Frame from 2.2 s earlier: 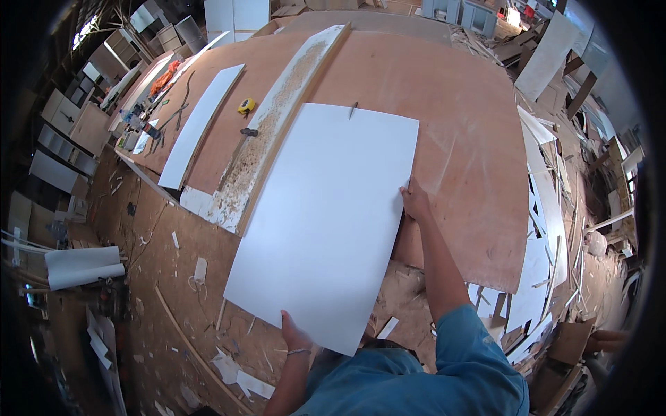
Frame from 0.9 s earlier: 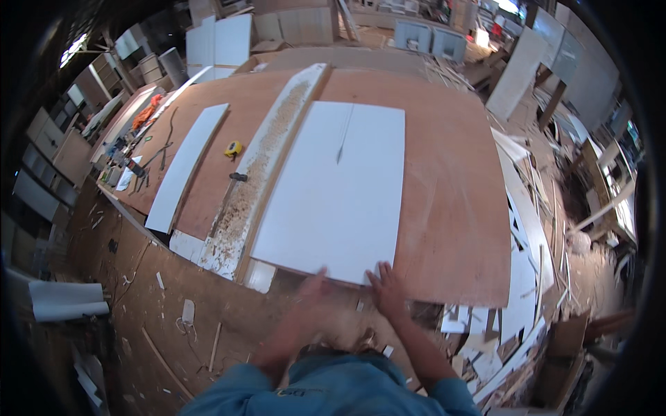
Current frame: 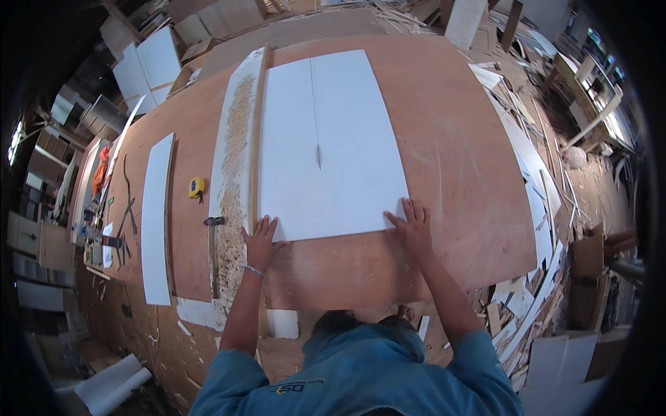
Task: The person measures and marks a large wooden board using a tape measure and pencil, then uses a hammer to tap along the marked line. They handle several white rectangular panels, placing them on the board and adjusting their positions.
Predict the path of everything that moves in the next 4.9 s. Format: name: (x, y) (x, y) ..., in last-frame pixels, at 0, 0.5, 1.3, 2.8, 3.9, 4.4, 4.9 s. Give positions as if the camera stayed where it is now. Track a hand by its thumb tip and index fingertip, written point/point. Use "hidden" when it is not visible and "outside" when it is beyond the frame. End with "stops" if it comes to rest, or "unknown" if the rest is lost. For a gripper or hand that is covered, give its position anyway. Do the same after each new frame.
white laminated panel: (328, 140) (327, 130) (340, 102) (393, 142) (419, 164) (443, 203) (429, 213)
narrow white laminated panel: hidden hidden hidden (285, 71) (157, 152) (151, 219) (161, 222)
left hand: (288, 243)/(274, 219) (282, 224)/(272, 200) unknown
right hand: (390, 229)/(387, 213) (375, 210)/(375, 190) (370, 169)/(368, 149) (437, 207)/(447, 200) (459, 241)/(468, 234) (473, 295)/(479, 281) (462, 303)/(474, 304)

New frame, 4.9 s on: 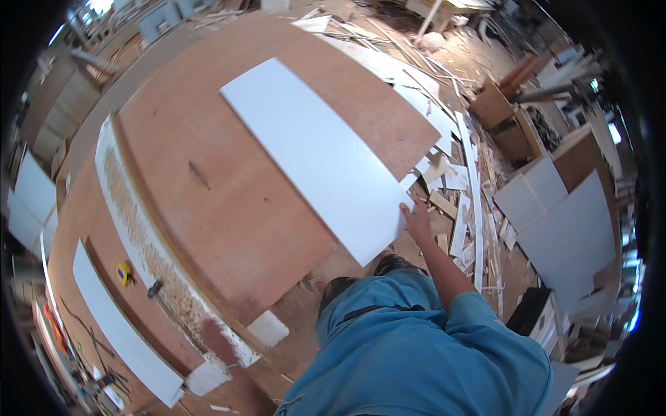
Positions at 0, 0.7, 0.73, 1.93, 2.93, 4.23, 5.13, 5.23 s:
white laminated panel: (321, 156) (365, 154) (371, 154) (344, 112) stops
yellow tape measure: (124, 272) (124, 272) (124, 272) (124, 272) (124, 272) (128, 264) (382, 303) (400, 295)
left hand: (209, 325)/(212, 319) (373, 256)/(374, 263) (377, 255)/(377, 263) (348, 201)/(358, 210) (339, 325)/(344, 329) (135, 263)/(120, 263) (363, 305)/(359, 303) (369, 290)/(366, 287)
right hand: (401, 205)/(413, 199) (424, 203)/(422, 213) (427, 204)/(424, 214) (400, 161)/(401, 169) (364, 206)/(360, 206) (370, 317)/(373, 317) (377, 316)/(371, 296) (400, 305)/(391, 283)

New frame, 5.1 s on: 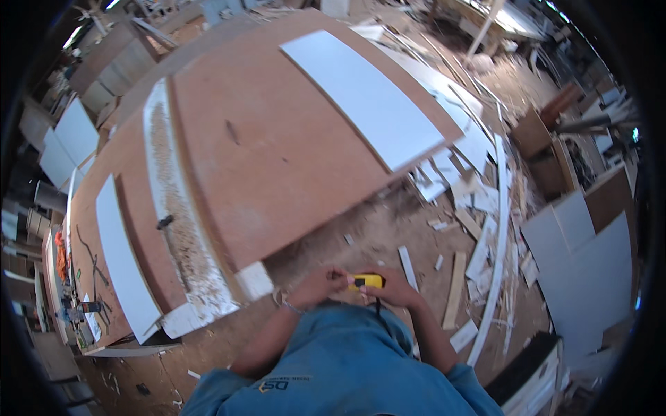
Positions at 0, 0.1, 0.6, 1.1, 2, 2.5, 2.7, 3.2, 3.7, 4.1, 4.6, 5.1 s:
yellow tape measure: (369, 281) (390, 277) (461, 158) (455, 132) (441, 138) stops
left hand: (349, 278)/(347, 278) (359, 264)/(358, 261) (359, 171)/(354, 172) (380, 169)/(367, 166) (378, 173)/(368, 171) (381, 175)/(370, 173) (383, 176)/(369, 172) (387, 176)/(373, 175) (376, 177)/(369, 177) (391, 177)/(377, 173) (406, 177)/(393, 169) (408, 177)/(394, 167)
right hand: (361, 292)/(361, 273) (388, 288)/(384, 264) (462, 170)/(456, 154) (457, 139)/(449, 128) (444, 146)/(432, 135) stops

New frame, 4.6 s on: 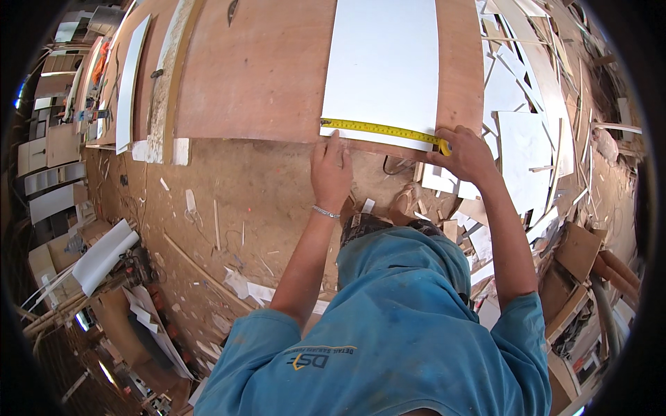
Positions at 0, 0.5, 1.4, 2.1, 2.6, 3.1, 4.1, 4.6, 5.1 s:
left hand: (346, 152)/(338, 132) (351, 153)/(342, 131) (359, 158)/(347, 134) (373, 156)/(365, 134) (382, 161)/(369, 137) (397, 162)/(389, 136) (408, 178)/(405, 142) (407, 185)/(404, 143) (407, 185)/(405, 142)

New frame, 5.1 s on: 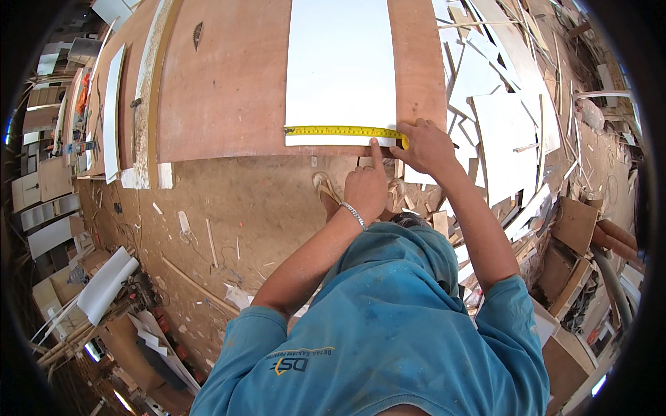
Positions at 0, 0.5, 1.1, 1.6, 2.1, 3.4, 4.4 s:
yellow tape measure: (404, 140) (405, 142) (182, 216) (131, 184) (125, 143) hidden hidden
wooden-handled hammer: (134, 120) (134, 120) (134, 120) (134, 120) (134, 120) (128, 160) (136, 79)
T-shaped wooden saw fence: (149, 89) (149, 89) (149, 89) (149, 89) (148, 90) (126, 100) (116, 105)
left hand: (377, 182)/(369, 140) (373, 187)/(361, 147) (178, 217)/(204, 205) (134, 176)/(138, 180) (143, 136)/(136, 132) (106, 141)/(113, 138) (111, 151)/(112, 136)
right hand: (396, 149)/(403, 129) (391, 152)/(401, 136) (185, 230)/(177, 202) (188, 189)/(201, 181) (179, 166)/(193, 157) (112, 152)/(114, 157) (122, 76)/(124, 83)

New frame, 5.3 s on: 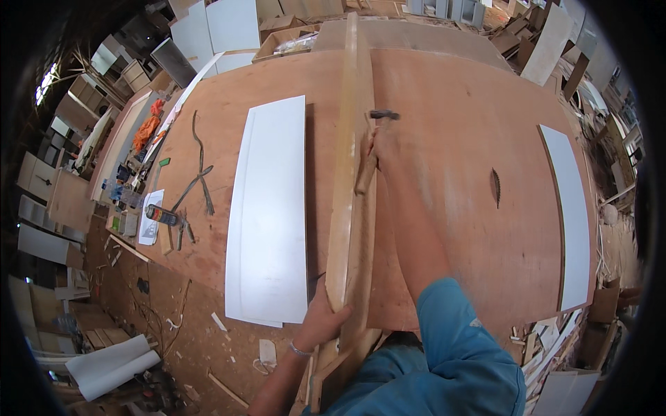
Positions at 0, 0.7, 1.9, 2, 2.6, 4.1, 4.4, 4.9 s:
yellow tape measure: hidden (324, 288) (323, 278) (323, 275) (492, 292) (527, 207) stops
wooden-handled hammer: (373, 146) (396, 166) (541, 259) stops
T-shaped wooden saw fence: (352, 182) (361, 184) (447, 214) (447, 214) (447, 214) (440, 229) stops
left hand: (351, 305)/(330, 272) (370, 299)/(345, 267) (335, 284)/(324, 266) (339, 280)/(325, 265) (464, 288)/(458, 283) (430, 234)/(392, 218) (429, 234)/(392, 218) (430, 234)/(399, 219)
right hand: (376, 127)/(373, 134) (394, 152)/(392, 157) (479, 272)/(488, 255) (465, 277)/(473, 258) (484, 307)/(483, 281) (522, 212)/(521, 196) stops

